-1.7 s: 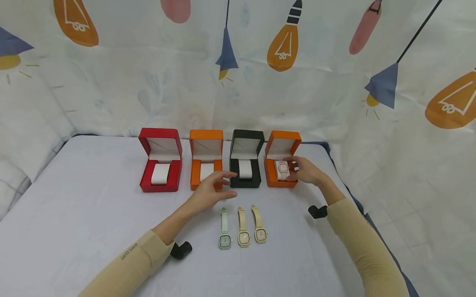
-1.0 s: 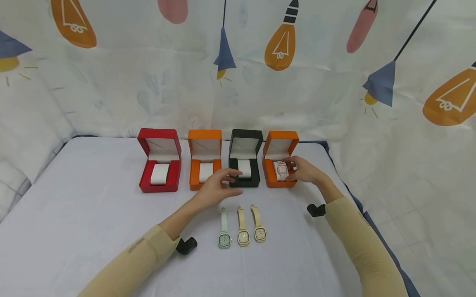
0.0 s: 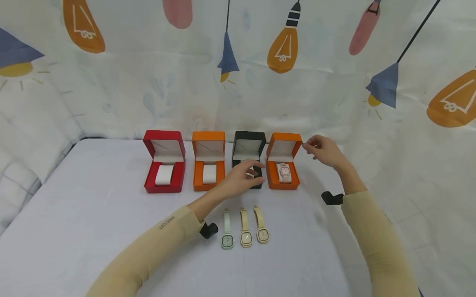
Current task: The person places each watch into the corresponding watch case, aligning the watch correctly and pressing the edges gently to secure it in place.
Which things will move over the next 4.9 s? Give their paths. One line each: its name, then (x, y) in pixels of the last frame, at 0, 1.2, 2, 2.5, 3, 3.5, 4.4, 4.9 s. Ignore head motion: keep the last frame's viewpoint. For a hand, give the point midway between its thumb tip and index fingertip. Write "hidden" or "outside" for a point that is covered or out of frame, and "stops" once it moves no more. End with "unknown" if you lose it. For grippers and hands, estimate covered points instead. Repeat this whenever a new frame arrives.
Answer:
left hand: (258, 175) (277, 151) (277, 147) (277, 144) (275, 144) (276, 150) (278, 155) (278, 156)
right hand: (299, 146) (286, 135) (287, 138) (288, 140) (289, 144) (290, 151) (288, 155) (288, 157)

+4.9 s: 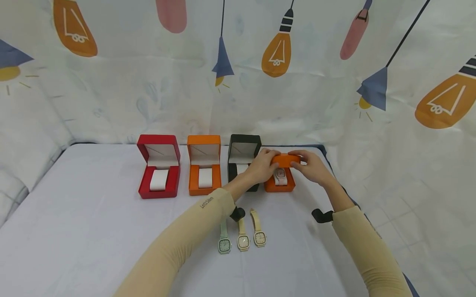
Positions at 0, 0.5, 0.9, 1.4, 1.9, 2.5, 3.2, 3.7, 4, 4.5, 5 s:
left hand: (274, 158) (274, 160) (274, 162) (275, 166) (273, 175) (271, 177) (262, 178) (252, 178) (245, 180) (237, 184) (232, 193)
right hand: (284, 159) (284, 160) (284, 162) (284, 166) (284, 175) (283, 176) (281, 173) (271, 171) (264, 170) (250, 172) (239, 174)

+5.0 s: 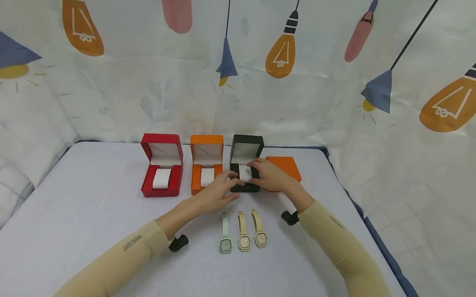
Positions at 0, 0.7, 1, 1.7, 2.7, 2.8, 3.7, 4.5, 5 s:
left hand: (234, 193) (229, 198) (229, 200) (229, 205) (226, 214) (226, 216) (222, 218) (215, 219) (212, 226)

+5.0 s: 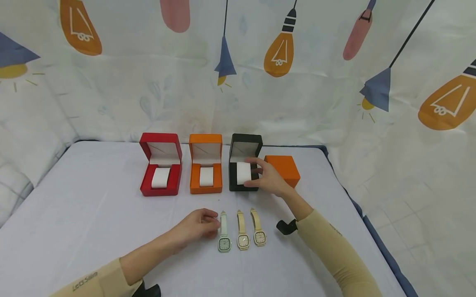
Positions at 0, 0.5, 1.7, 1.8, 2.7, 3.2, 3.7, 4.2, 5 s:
white watch cushion: (244, 173) (244, 174) (245, 175) (245, 175) (245, 178) (243, 179) (241, 183) (239, 187) (238, 190)
mint green watch: (224, 243) (224, 243) (223, 242) (223, 242) (223, 226) (222, 214) (221, 208) (221, 203) (223, 199)
left hand: (211, 225) (213, 228) (215, 236) (214, 236) (214, 220) (212, 209) (211, 203) (211, 197) (214, 193)
right hand: (237, 173) (236, 175) (238, 176) (238, 176) (240, 178) (239, 180) (236, 184) (234, 187) (232, 190)

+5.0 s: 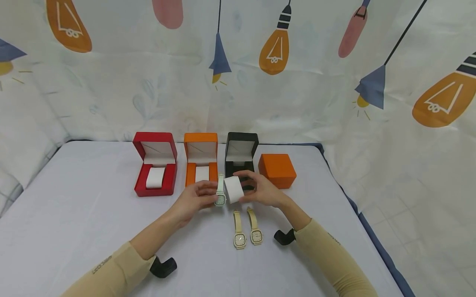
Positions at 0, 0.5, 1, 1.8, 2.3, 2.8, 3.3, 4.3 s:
mint green watch: (219, 199) (221, 197) (222, 195) (221, 188) (223, 188) (226, 188) (226, 185) (225, 184)

